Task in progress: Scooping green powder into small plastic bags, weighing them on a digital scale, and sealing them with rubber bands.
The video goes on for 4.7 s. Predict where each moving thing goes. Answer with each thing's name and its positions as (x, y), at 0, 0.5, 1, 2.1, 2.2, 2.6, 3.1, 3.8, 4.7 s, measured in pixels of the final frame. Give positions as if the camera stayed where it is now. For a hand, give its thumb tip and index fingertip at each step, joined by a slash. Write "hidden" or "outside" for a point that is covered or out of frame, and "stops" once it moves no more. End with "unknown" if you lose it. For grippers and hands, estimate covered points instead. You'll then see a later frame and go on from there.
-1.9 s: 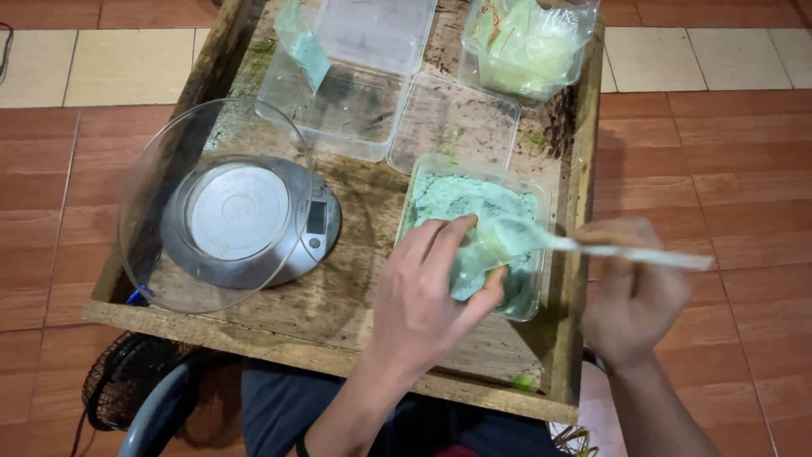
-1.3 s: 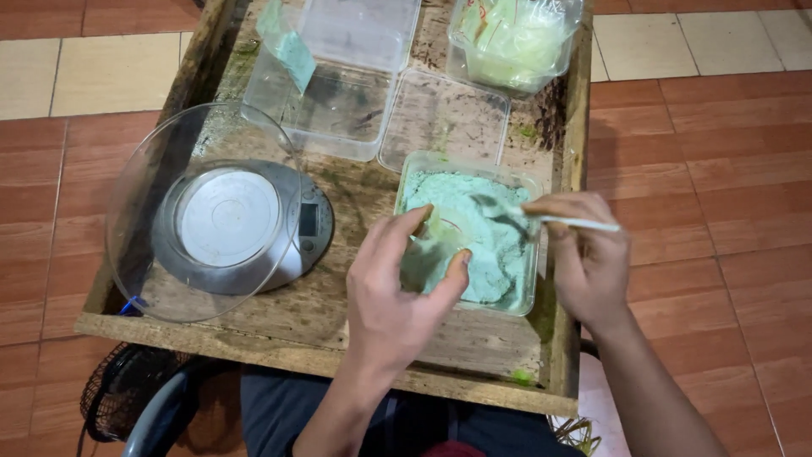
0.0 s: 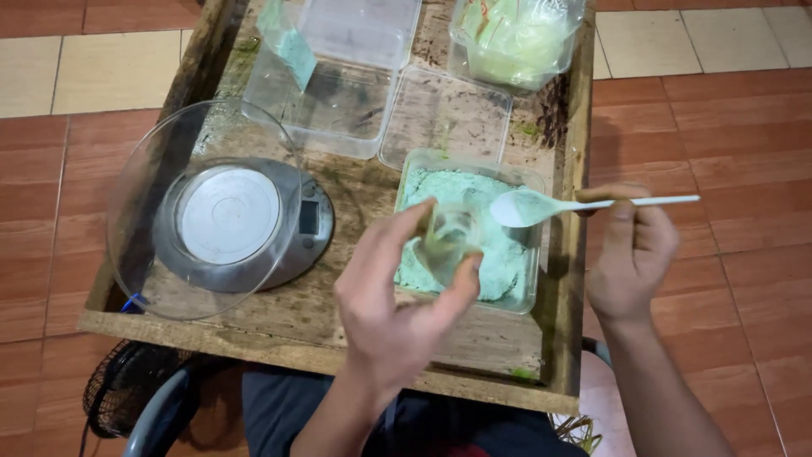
white plastic spoon: (584, 206) (542, 221) (581, 202) (542, 220) (554, 213) (596, 221) (578, 220) (587, 208) (545, 224)
small clear plastic bag: (448, 244) (431, 237) (450, 260) (442, 249) (443, 249) (462, 250) (446, 251) (464, 249) (426, 254)
left hand: (472, 254)/(436, 204) (449, 250)/(404, 203) (482, 266)/(437, 212) (469, 255)/(427, 212) (475, 258)/(430, 210) (491, 263)/(448, 211) (476, 261)/(431, 211) (495, 263)/(456, 211) (452, 262)/(393, 220)
right hand: (628, 197)/(588, 195) (566, 210)/(536, 211) (628, 191)/(597, 189) (562, 207)/(533, 210) (580, 201)/(551, 203) (639, 217)/(606, 211) (599, 204)/(571, 210) (634, 193)/(598, 196) (565, 210)/(537, 214)

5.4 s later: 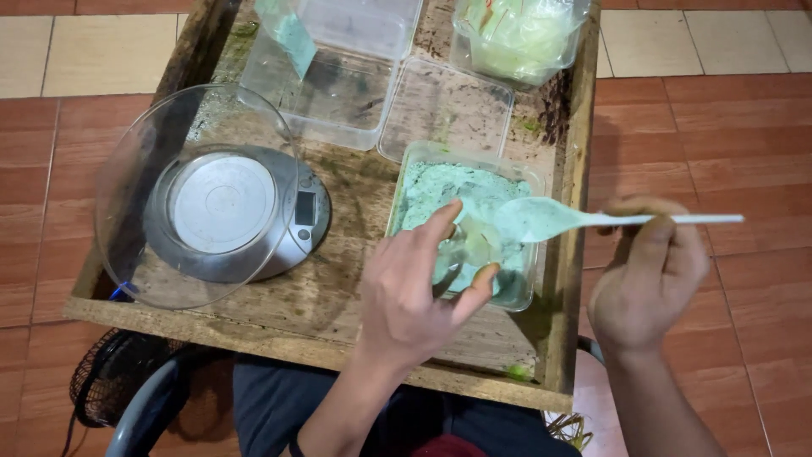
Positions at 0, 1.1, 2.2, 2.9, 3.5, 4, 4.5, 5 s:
white plastic spoon: (606, 221) (551, 216) (598, 208) (561, 206) (606, 270) (548, 210) (544, 203) (544, 203)
small clear plastic bag: (467, 251) (434, 257) (452, 252) (444, 256) (478, 252) (467, 253) (450, 247) (517, 243)
left hand: (493, 265)/(459, 210) (469, 262)/(413, 209) (479, 268)/(421, 219) (480, 264)/(435, 209) (506, 266)/(469, 205) (488, 260)/(439, 213) (484, 267)/(403, 195) (508, 299)/(488, 265)
right hand: (656, 218)/(623, 210) (573, 204)/(540, 205) (635, 198)/(597, 194) (608, 192)/(574, 192) (644, 283)/(598, 261) (559, 198)/(533, 200) (584, 240)/(610, 220) (523, 288)/(532, 243)

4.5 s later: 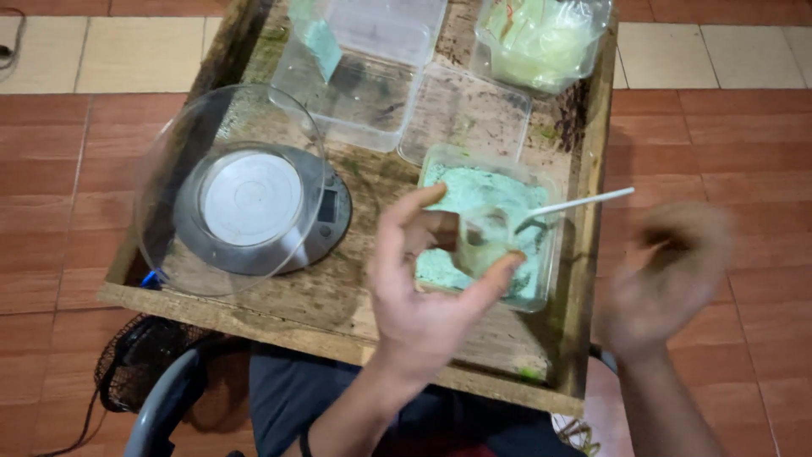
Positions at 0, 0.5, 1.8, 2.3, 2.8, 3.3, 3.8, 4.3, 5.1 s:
small clear plastic bag: (485, 241) (545, 243) (539, 248) (545, 250) (542, 247) (563, 231) (553, 227) (549, 230) (552, 248)
left hand: (515, 262)/(443, 192) (536, 295)/(516, 263) (519, 290)/(496, 261) (534, 294)/(511, 264) (528, 282)/(512, 256) (482, 253)/(482, 224) (475, 250)/(474, 227) (532, 271)/(516, 240) (533, 256)/(533, 240)
right hand: (609, 242)/(636, 223) (549, 286)/(556, 244) (528, 276)/(532, 246) (537, 279)/(541, 269) (540, 267)/(544, 251) (563, 233)/(572, 209) (551, 233)/(562, 210) (551, 253)/(578, 209) (574, 241)/(560, 232)

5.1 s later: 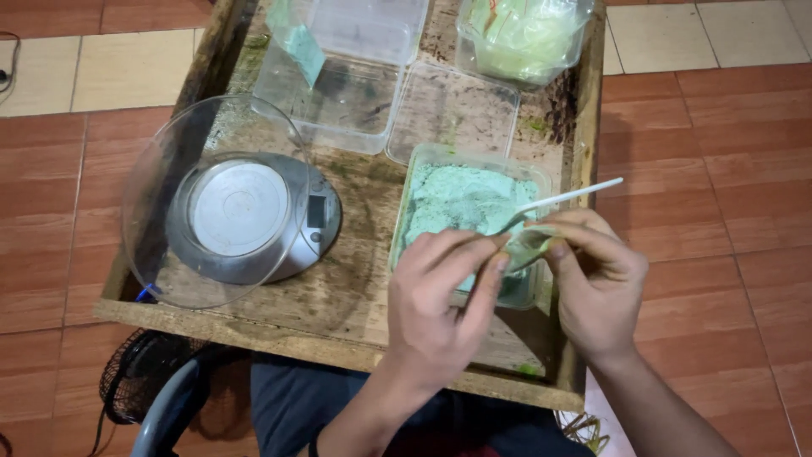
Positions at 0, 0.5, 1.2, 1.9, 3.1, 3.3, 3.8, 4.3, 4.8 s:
small clear plastic bag: (525, 248) (520, 256) (521, 262) (347, 81) (321, 35) stops
small clear plastic bag: hidden hidden hidden hidden hidden hidden hidden (608, 55) (539, 237)
left hand: (503, 258)/(504, 242) (512, 270)/(504, 236) (525, 292)/(511, 251) (350, 46)/(346, 63) outside outside/(492, 4) outside (557, 60)/(555, 57) (509, 245)/(493, 222)
right hand: (550, 239)/(537, 230) (546, 247)/(536, 236) (555, 248)/(546, 240) (561, 244)/(553, 251) (515, 241)/(533, 259) (499, 246)/(514, 244) (524, 233)/(526, 230) (590, 231)/(586, 198) (547, 245)/(550, 234)

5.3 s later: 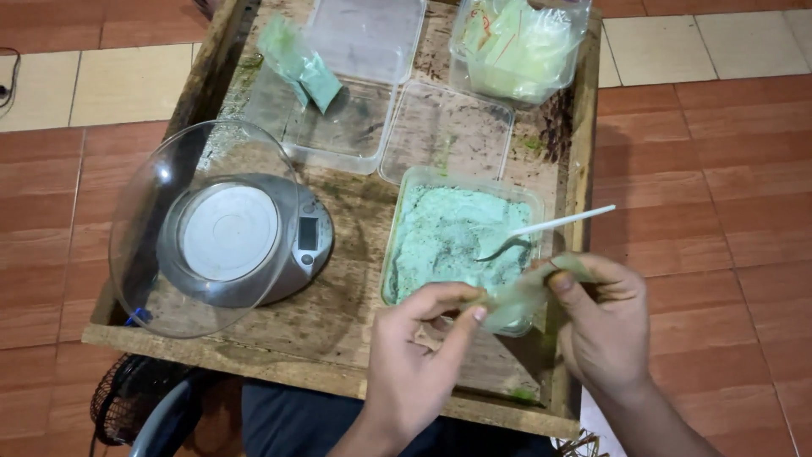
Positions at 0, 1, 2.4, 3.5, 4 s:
small clear plastic bag: (527, 294) (551, 292) (561, 299) (535, 305) (505, 299)
left hand: (480, 307)/(482, 292) (496, 326)/(503, 326) (505, 337)/(498, 349) (500, 316)/(516, 298) (491, 338)/(489, 320)
right hand: (552, 280)/(551, 267) (579, 263)/(574, 249) (519, 301)/(550, 220) (516, 297)/(530, 293) (497, 314)/(508, 280)

